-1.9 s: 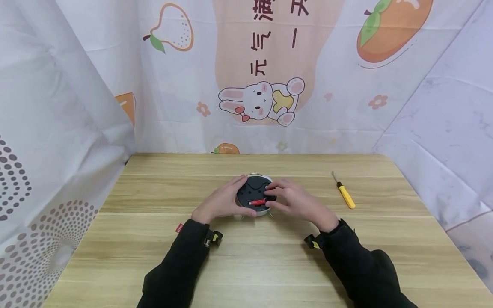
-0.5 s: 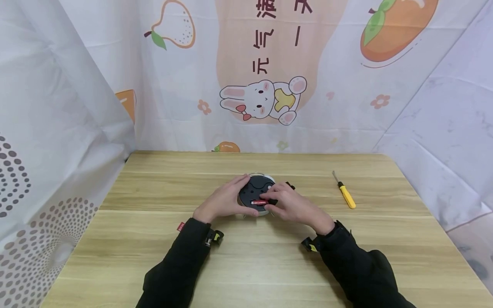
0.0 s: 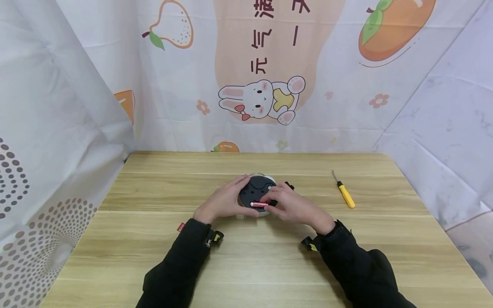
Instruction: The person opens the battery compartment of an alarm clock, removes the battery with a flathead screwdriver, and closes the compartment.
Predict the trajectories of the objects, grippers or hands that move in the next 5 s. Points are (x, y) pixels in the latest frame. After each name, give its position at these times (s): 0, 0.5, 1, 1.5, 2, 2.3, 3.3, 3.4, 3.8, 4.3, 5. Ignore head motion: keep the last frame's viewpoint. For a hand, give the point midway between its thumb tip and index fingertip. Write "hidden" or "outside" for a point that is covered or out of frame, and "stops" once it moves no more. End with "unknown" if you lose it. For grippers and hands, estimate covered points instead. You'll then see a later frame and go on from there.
red battery: (260, 204) (269, 193) (304, 182) (310, 185) (310, 186) (310, 186) hidden hidden hidden hidden hidden
black battery cover: (290, 186) (290, 186) (290, 186) (290, 186) (290, 186) (290, 186) (290, 186) (290, 188) (290, 191) (292, 196) (292, 198)
right hand: (267, 208) (275, 196) (309, 186) (316, 189) (316, 191) (317, 191) (300, 188) (298, 190) (296, 195) stops

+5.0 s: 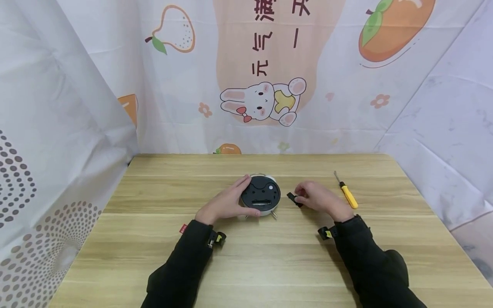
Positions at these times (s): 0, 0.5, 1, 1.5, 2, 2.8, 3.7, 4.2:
black battery cover: (294, 199) (293, 198) (285, 189) (268, 191) (260, 197) stops
right hand: (301, 197) (301, 196) (291, 188) (277, 196) (270, 203) (274, 200) stops

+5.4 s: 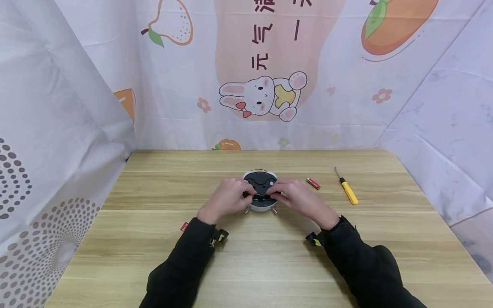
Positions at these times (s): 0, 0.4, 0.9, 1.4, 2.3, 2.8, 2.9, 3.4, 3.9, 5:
right hand: (274, 198) (275, 197) (274, 199) (275, 201) (275, 201) (273, 206) (273, 207) (274, 208) (272, 199) (274, 200)

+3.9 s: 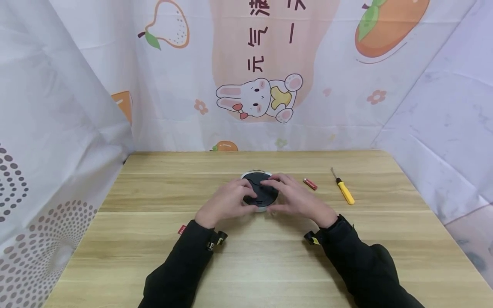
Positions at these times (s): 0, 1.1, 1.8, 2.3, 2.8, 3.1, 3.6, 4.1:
white twin-bell alarm clock: (259, 191) (260, 190) (256, 186) (255, 184) (256, 185) (253, 185) stops
black battery cover: (260, 202) (261, 201) (255, 192) hidden hidden hidden hidden hidden
left hand: (261, 205) (262, 195) (258, 187) (257, 187) (258, 187) (254, 187) (250, 185) (248, 187)
right hand: (269, 199) (271, 200) (271, 188) (271, 185) (266, 186) (266, 189) (266, 192) (266, 193)

